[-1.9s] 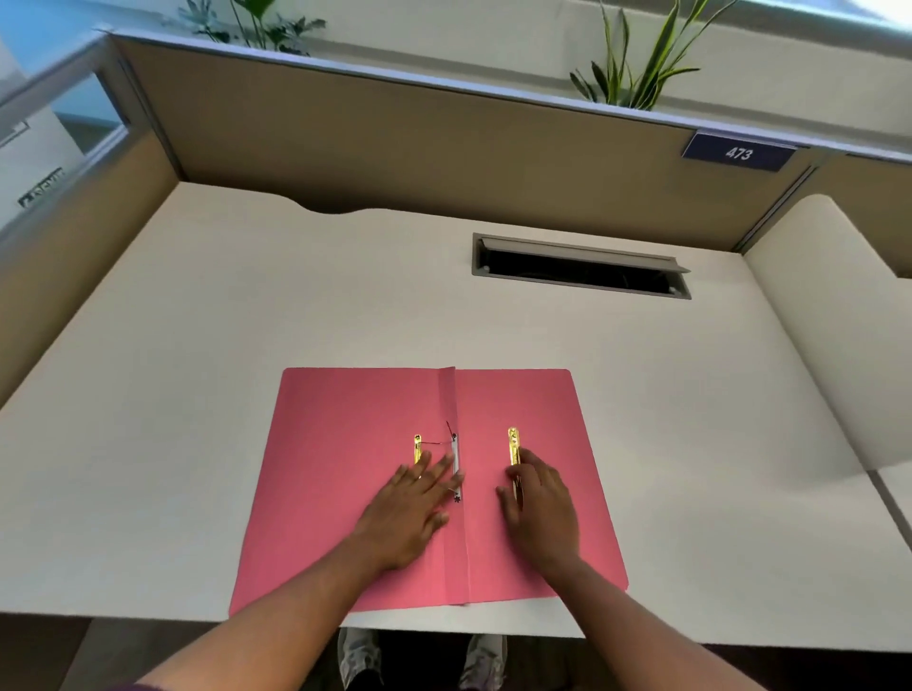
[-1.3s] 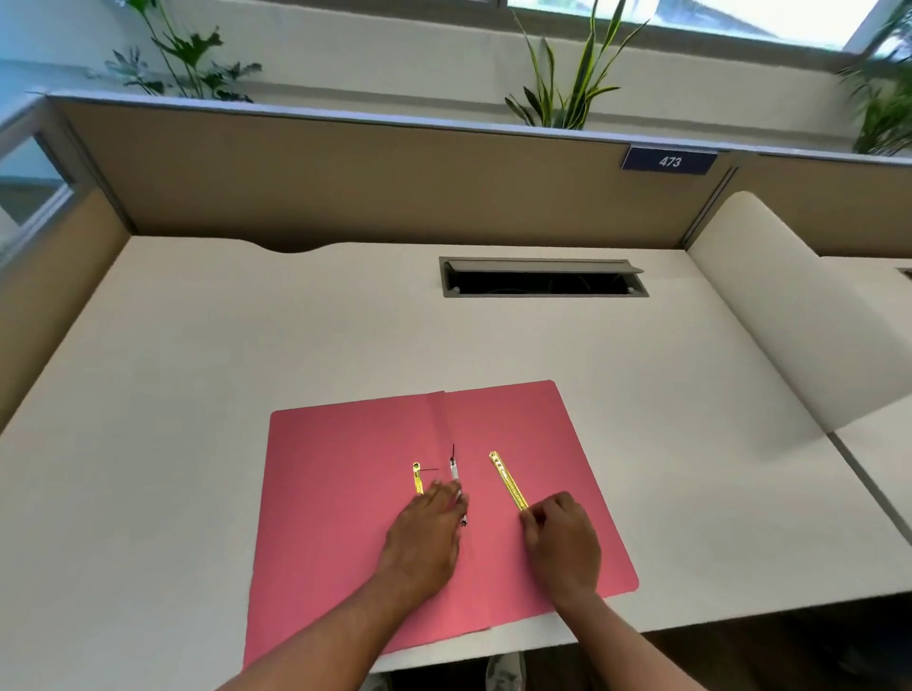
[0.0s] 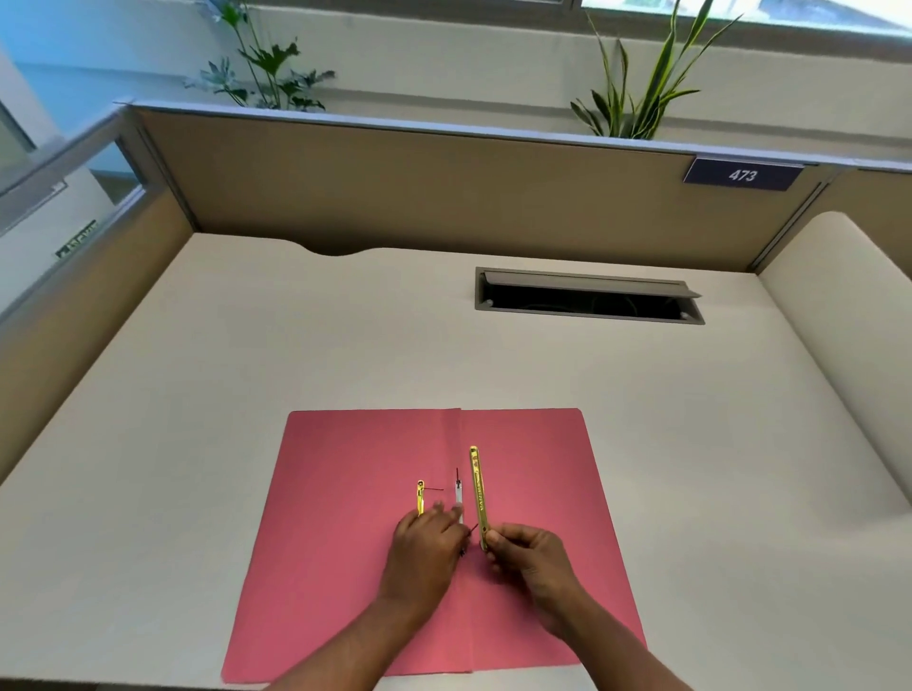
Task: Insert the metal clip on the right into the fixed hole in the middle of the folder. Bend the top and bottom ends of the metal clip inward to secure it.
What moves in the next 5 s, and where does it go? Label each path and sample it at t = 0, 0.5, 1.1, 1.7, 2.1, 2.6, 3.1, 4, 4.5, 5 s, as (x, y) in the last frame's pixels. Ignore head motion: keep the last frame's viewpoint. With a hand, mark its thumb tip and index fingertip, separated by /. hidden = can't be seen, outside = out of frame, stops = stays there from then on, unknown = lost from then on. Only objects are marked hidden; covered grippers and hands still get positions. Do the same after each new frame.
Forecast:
gold metal clip bar: (479, 497) (477, 500) (467, 509) (471, 511) (470, 513) (475, 511) (470, 514) (470, 515) (464, 516) (457, 519)
left hand: (460, 561)/(462, 551) (457, 565)/(461, 553) (456, 528)/(464, 518) (460, 483)/(469, 491) (466, 483)/(477, 479) (463, 484)/(471, 489) (464, 486)/(477, 483) (460, 487)/(475, 482) (466, 526)/(469, 500) (454, 540)/(464, 506)
right hand: (486, 544)/(481, 542) (483, 543)/(481, 549) (476, 550)/(475, 551) (478, 551)/(478, 548) (477, 550)/(476, 549) (479, 550)/(479, 552) (479, 551)/(478, 552) (480, 551)/(478, 552) (472, 550)/(474, 555) (468, 557)/(473, 552)

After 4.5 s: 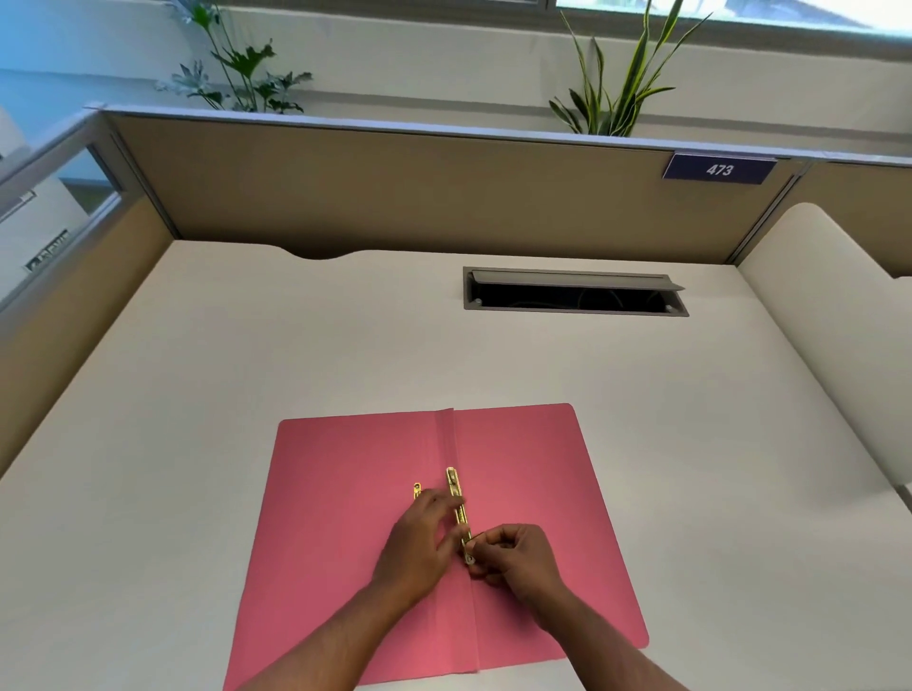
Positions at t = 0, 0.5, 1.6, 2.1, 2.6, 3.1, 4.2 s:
left hand: (462, 524)/(464, 498) (451, 539)/(460, 504) (458, 539)/(462, 511) (456, 539)/(461, 514) (454, 544)/(460, 512) (452, 544)/(461, 500) (451, 562)/(457, 515)
right hand: (469, 547)/(472, 552) (465, 555)/(470, 549) (455, 578)/(449, 570) (465, 583)/(463, 578) (476, 565)/(471, 565) (453, 482)/(441, 469) (450, 468)/(460, 459)

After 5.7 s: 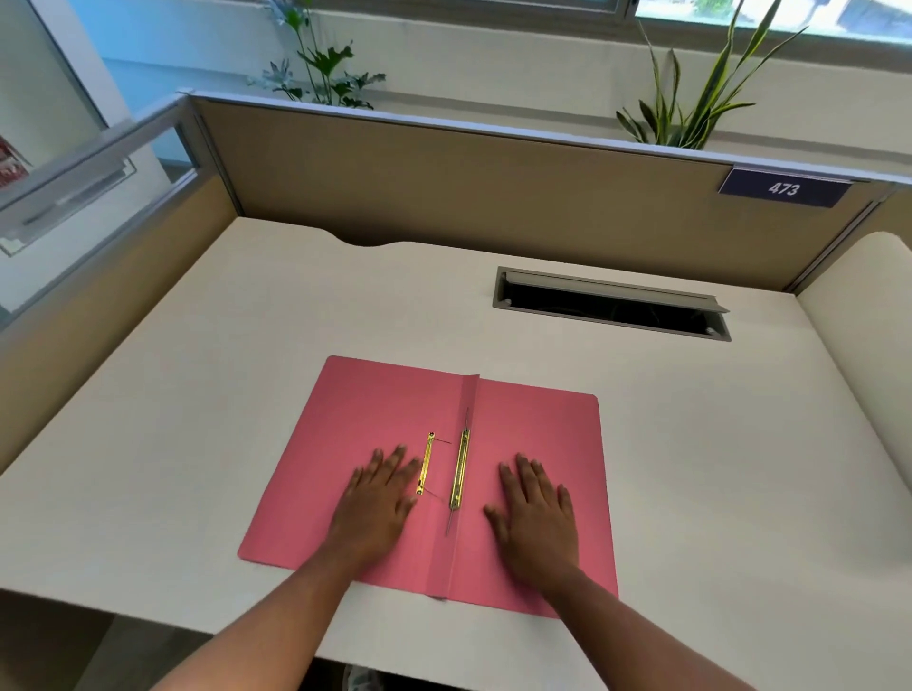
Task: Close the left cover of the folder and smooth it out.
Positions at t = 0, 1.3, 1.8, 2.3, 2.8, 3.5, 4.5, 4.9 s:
pink paper folder: (445, 482) (460, 485) (495, 482) (533, 485) stops
left hand: (414, 492)/(415, 450) (298, 443)/(297, 460) (341, 395)/(381, 420) (456, 482)/(463, 470) (464, 530)/(463, 476) (468, 550)/(473, 469) (458, 557)/(483, 430) (459, 555)/(485, 425)
right hand: (492, 502)/(507, 460) (515, 499)/(524, 468) (604, 482)/(617, 476) (637, 481)/(612, 476) (616, 509)/(618, 485) (478, 500)/(476, 458) (492, 446)/(483, 402) (492, 428)/(484, 380)

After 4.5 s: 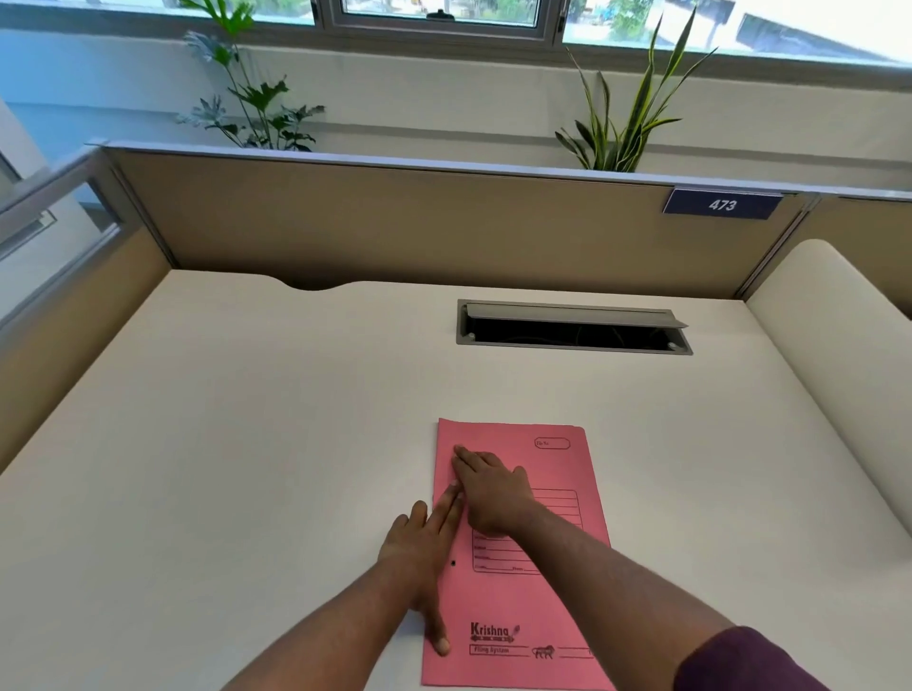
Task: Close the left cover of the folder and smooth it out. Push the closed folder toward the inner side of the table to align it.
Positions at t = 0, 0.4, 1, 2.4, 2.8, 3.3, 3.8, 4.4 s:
pink paper folder: (516, 549) (516, 549) (516, 549) (496, 524) (453, 478) (406, 392) (391, 346) (389, 346)
left hand: (447, 638)/(460, 487) (448, 635)/(462, 481) (452, 630)/(459, 506) (421, 554)/(421, 546) (369, 508)/(375, 504) (326, 411)/(326, 413) (322, 360)/(320, 356) (325, 358)/(319, 358)
right hand: (472, 500)/(457, 451) (470, 478)/(456, 427) (456, 612)/(481, 525) (586, 548)/(602, 544) (530, 515)/(526, 509) (466, 428)/(472, 431) (441, 369)/(447, 374) (431, 359)/(452, 368)

